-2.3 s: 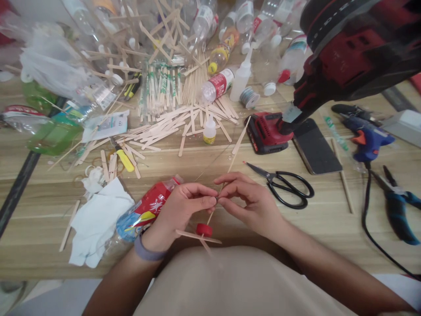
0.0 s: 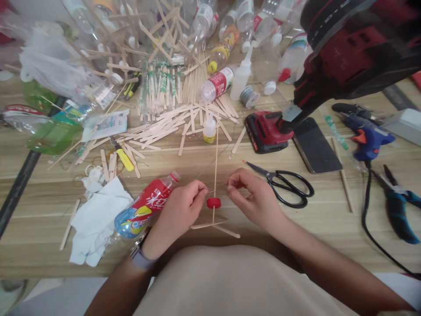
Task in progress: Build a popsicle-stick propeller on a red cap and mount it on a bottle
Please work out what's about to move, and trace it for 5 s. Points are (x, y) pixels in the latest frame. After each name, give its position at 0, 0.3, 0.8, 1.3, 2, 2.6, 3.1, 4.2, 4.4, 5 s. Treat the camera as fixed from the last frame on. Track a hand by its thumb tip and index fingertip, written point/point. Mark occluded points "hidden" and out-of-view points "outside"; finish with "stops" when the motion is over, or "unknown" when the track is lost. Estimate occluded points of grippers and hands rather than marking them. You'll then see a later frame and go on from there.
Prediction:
popsicle-stick propeller on skewer with red cap: (214, 203) (215, 204) (209, 211) (215, 218) (217, 222) stops
thin rubber band: (217, 190) (217, 188) (217, 189) (219, 188) (216, 196) (216, 199) (218, 200) (215, 195) (216, 196) (219, 195)
left hand: (205, 191)/(208, 198) (206, 189)/(207, 198) (213, 185)/(208, 199) (206, 194)/(216, 194) (213, 197)/(212, 201) (212, 200)/(210, 203) (219, 199)/(215, 207) (218, 195)/(213, 199) (218, 196)/(213, 200) (217, 195)/(217, 201)
right hand: (232, 188)/(233, 193) (234, 185)/(234, 190) (229, 192)/(228, 198) (227, 185)/(226, 191) (221, 194)/(220, 199) (220, 198)/(222, 205) (222, 199)/(222, 206) (218, 198)/(217, 197) (219, 196)/(219, 202) (225, 195)/(226, 203)

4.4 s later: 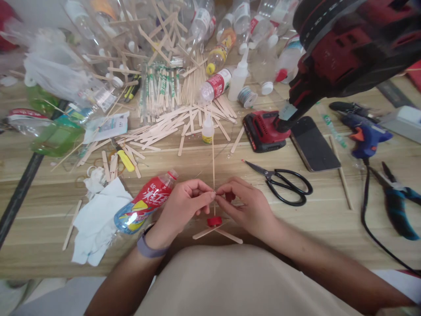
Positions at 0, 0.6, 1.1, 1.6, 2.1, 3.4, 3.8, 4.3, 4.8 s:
left hand: (216, 194)/(213, 199) (216, 194)/(216, 200) (213, 196)/(215, 202) (210, 195)/(214, 200) (207, 193)/(215, 196) (209, 200)/(214, 204) (208, 193)/(212, 202) stops

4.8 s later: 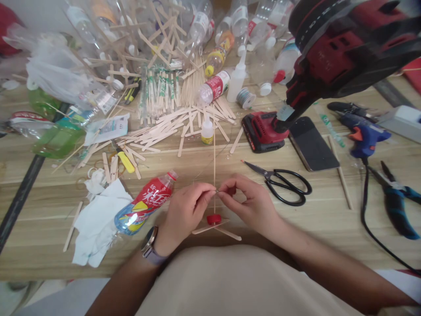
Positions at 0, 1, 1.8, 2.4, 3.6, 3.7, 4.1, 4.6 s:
popsicle-stick propeller on skewer with red cap: (214, 219) (214, 206) (212, 198) (217, 194) (215, 190) (215, 188) (210, 183) (220, 164)
thin rubber band: (216, 191) (216, 194) (214, 192) (217, 190) (212, 186) (212, 185) (208, 182) (212, 182)
left hand: (209, 192)/(213, 194) (207, 183)/(206, 191) (210, 186)/(203, 192) (212, 185)/(208, 194) (206, 184)/(202, 190) (205, 183)/(203, 189) (204, 181)/(203, 188) (211, 183)/(212, 196)
right hand: (221, 191)/(223, 196) (224, 189)/(227, 192) (225, 194)/(229, 197) (223, 188)/(226, 192) (228, 184)/(231, 186) (228, 184)/(232, 186) (228, 182)/(233, 186) (222, 193)/(223, 199)

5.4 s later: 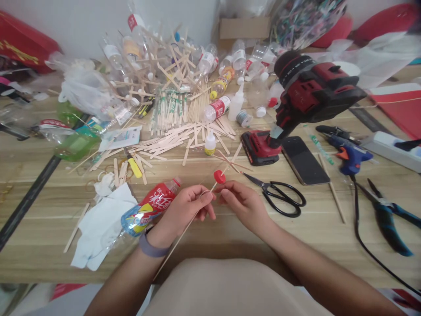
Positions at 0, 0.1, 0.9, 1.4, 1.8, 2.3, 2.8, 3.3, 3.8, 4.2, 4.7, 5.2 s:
popsicle-stick propeller on skewer with red cap: (220, 177) (220, 178) (234, 172) (231, 177) (231, 178) (236, 182) (236, 188) (222, 182) stops
thin rubber band: (212, 191) (214, 194) (222, 190) (220, 194) (219, 195) (220, 201) (220, 205) (215, 196) stops
left hand: (215, 193)/(212, 204) (217, 194)/(214, 205) (210, 188)/(214, 190) (220, 197)/(220, 202) (223, 196)/(214, 206) (224, 201)/(220, 208) (224, 202)/(223, 213) (218, 196)/(213, 205) (217, 197)/(216, 202) (218, 198)/(215, 201) (217, 195)/(216, 203) (216, 195)/(217, 204)
right hand: (221, 190)/(217, 193) (218, 190)/(215, 193) (228, 183)/(229, 184) (223, 187)/(221, 186) (224, 188)/(220, 187) (223, 194)/(213, 187) (221, 197)/(217, 200) (218, 192)/(218, 200) (221, 194)/(221, 202) (221, 195)/(221, 203) (221, 194)/(221, 202) (220, 197)/(221, 206)

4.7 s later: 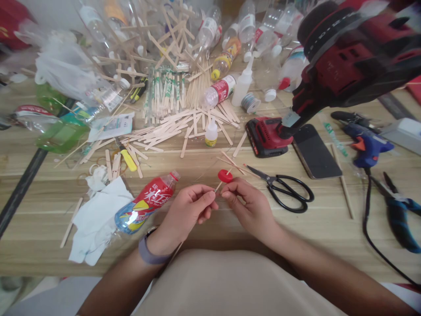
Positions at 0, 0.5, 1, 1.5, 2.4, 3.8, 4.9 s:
popsicle-stick propeller on skewer with red cap: (226, 176) (225, 175) (227, 177) (227, 178) (227, 180) (215, 184) (216, 185)
thin rubber band: (218, 193) (217, 195) (219, 195) (219, 196) (218, 199) (210, 199) (214, 194)
left hand: (218, 192)/(217, 200) (218, 191)/(218, 200) (220, 194)/(218, 199) (222, 196)/(216, 199) (221, 200)/(215, 201) (214, 193)/(213, 191) (218, 195)/(212, 193)
right hand: (223, 191)/(223, 199) (222, 193)/(222, 203) (222, 193)/(222, 202) (221, 193)/(221, 203) (221, 195)/(220, 203) (211, 203)/(210, 208) (222, 198)/(213, 195)

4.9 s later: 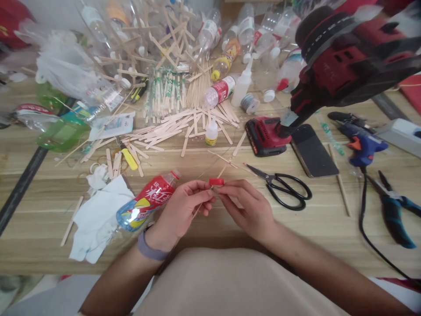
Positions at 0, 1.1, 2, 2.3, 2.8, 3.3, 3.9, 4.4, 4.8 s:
popsicle-stick propeller on skewer with red cap: (216, 183) (230, 170) (230, 173) (231, 175) (231, 177) (233, 174) stops
left hand: (219, 192)/(213, 191) (217, 194)/(215, 195) (221, 196)/(218, 195) (220, 197)/(218, 194) (224, 201)/(221, 196) (224, 200)/(219, 198) stops
right hand: (223, 195)/(214, 192) (223, 196)/(216, 195) (223, 196)/(217, 198) (223, 197)/(217, 197) (222, 197)/(215, 199) (224, 196)/(219, 198) (223, 196)/(220, 200) stops

